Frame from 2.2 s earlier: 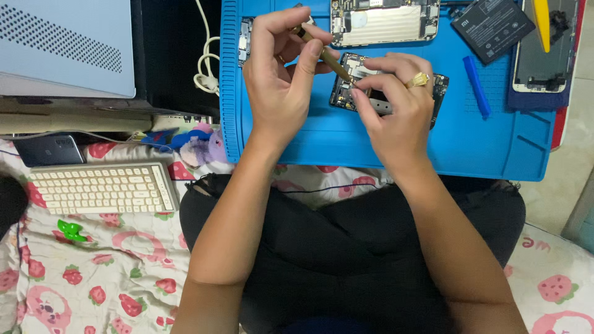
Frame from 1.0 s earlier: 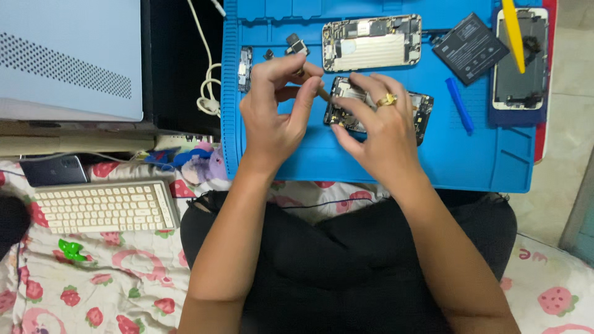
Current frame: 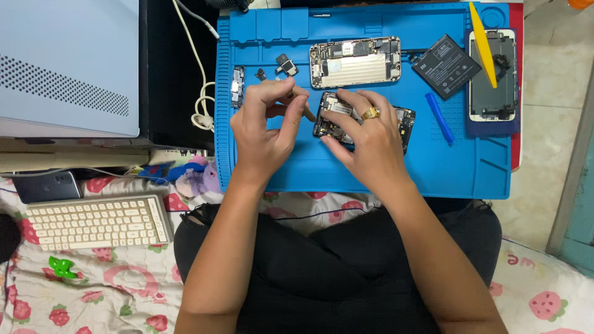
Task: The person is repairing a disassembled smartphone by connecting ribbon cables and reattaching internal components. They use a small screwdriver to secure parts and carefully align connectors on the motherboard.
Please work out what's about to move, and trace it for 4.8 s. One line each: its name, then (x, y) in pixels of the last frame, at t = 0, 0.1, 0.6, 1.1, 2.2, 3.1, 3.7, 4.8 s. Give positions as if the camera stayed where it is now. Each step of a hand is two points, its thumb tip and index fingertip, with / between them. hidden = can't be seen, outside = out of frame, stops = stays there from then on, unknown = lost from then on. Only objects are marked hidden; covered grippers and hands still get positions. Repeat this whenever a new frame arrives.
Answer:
small brass-colored screwdriver: (303, 108) (304, 108) (305, 115) (300, 111) hidden hidden hidden (288, 86)
left hand: (301, 100)/(293, 84) (301, 101)/(293, 85) (306, 105)/(300, 94) (311, 106)/(307, 95) (326, 113)/(322, 105) (330, 122)/(326, 112) (328, 122)/(329, 111) (295, 93)/(274, 53)

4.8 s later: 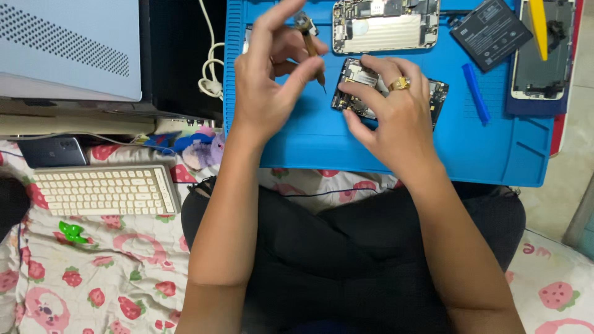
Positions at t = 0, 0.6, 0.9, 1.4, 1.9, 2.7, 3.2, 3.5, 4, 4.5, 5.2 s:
small brass-colored screwdriver: (311, 46) (340, 68) (338, 77) (344, 78) (353, 80) (345, 75) (346, 78) (341, 72) (338, 71) hidden hidden
left hand: (318, 56)/(298, 3) (345, 83)/(352, 50) (344, 84)/(350, 60) (347, 87)/(356, 68) (340, 88)/(365, 68) (347, 89)/(356, 56) (344, 90)/(360, 61) (344, 84)/(354, 53) (345, 85)/(349, 51) (341, 87)/(349, 66) (339, 85)/(341, 80)
right hand: (348, 108)/(343, 87) (348, 107)/(344, 85) (348, 105)/(343, 86) (348, 108)/(345, 86) (348, 107)/(342, 80) (347, 104)/(344, 85) (351, 107)/(348, 84) (349, 107)/(353, 82) (347, 105)/(348, 76) (335, 89)/(341, 91) (344, 102)/(342, 76)

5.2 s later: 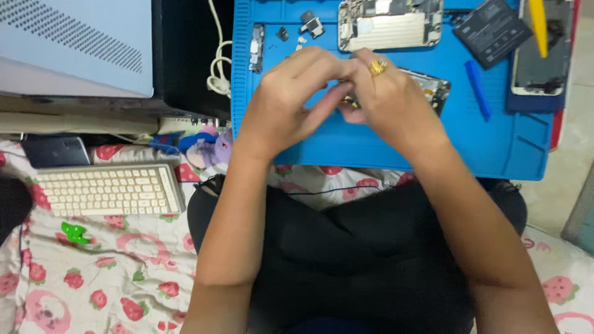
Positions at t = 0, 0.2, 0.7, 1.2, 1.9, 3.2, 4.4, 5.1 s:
small brass-colored screwdriver: hidden hidden hidden hidden hidden (340, 61) (278, 46) (283, 36)
left hand: (348, 81)/(351, 76) (343, 77)/(344, 60) (352, 79)/(350, 57) (360, 86)/(372, 65) (350, 82)/(358, 58) (348, 76)/(350, 40) (265, 24)/(264, 11) (277, 27)/(272, 12)
right hand: (349, 100)/(348, 74) (345, 95)/(361, 87) (339, 110)/(360, 66) (348, 105)/(366, 69) (349, 104)/(356, 59) (350, 100)/(362, 89) (345, 104)/(357, 77) (346, 102)/(356, 78)

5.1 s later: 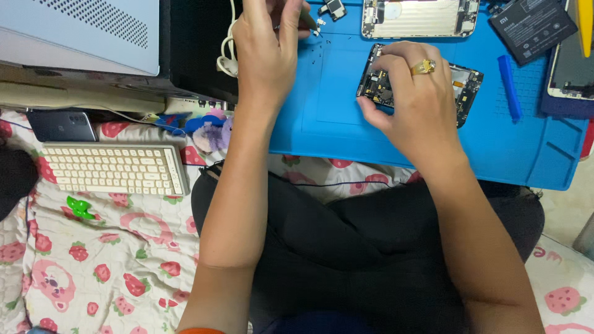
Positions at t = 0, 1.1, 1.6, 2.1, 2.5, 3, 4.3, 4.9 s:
small brass-colored screwdriver: (303, 16) (342, 28) (346, 31) (349, 33) (305, 12) (334, 23) (362, 60) (367, 63)
left hand: (297, 5)/outside (331, 21)/(330, 8) (339, 22)/(339, 12) (342, 28)/(343, 14) (305, 6)/outside (331, 18)/outside (370, 69)/(376, 38) (375, 69)/(380, 46)
right hand: (364, 93)/(378, 67) (373, 72)/(382, 69) (377, 67)/(383, 74) (378, 67)/(384, 74) (381, 66)/(385, 74) (382, 64)/(387, 72) (372, 80)/(368, 79) (373, 80)/(367, 74)

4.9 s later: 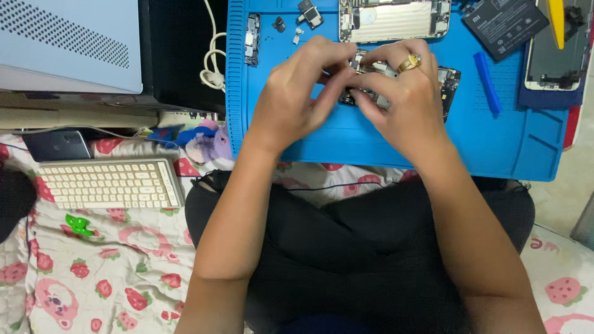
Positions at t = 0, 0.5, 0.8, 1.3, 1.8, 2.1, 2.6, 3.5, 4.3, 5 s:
small brass-colored screwdriver: (342, 69) (322, 58) (324, 60) (326, 63) (336, 72) (334, 71) (336, 71) (337, 66) hidden hidden
left hand: (351, 74)/(352, 53) (323, 49)/(306, 25) (327, 49)/(307, 26) (328, 55)/(314, 32) (339, 67)/(330, 42) (338, 67)/(328, 43) (337, 66)/(324, 43) (347, 72)/(343, 53) (358, 73)/(361, 66) (357, 76)/(359, 68)
right hand: (354, 84)/(346, 78) (340, 91)/(352, 94) (339, 90)/(354, 92) (344, 90)/(355, 96) (350, 90)/(354, 94) (349, 88)/(356, 93) (349, 87)/(355, 91) (370, 82)/(343, 81) (371, 81)/(350, 81) (367, 83)/(344, 80)

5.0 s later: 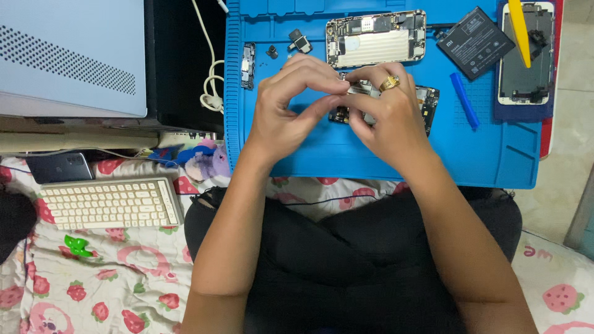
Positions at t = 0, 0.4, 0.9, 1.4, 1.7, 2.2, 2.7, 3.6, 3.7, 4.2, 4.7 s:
left hand: (343, 97)/(344, 91) (341, 100)/(345, 96) (345, 102)/(343, 93) (346, 111)/(344, 91) (345, 109)/(345, 95) (332, 97)/(346, 90) (332, 96)/(350, 73) (337, 101)/(349, 78) (343, 101)/(346, 82) (346, 98)/(348, 86) (338, 96)/(348, 80)
right hand: (355, 103)/(333, 101) (356, 103)/(334, 97) (356, 100)/(340, 103) (353, 101)/(339, 103) (355, 101)/(341, 103) (355, 98)/(341, 99) (356, 100)/(339, 103) (346, 127)/(340, 99) (344, 126)/(340, 99) (344, 120)/(349, 87) (344, 121)/(350, 86)

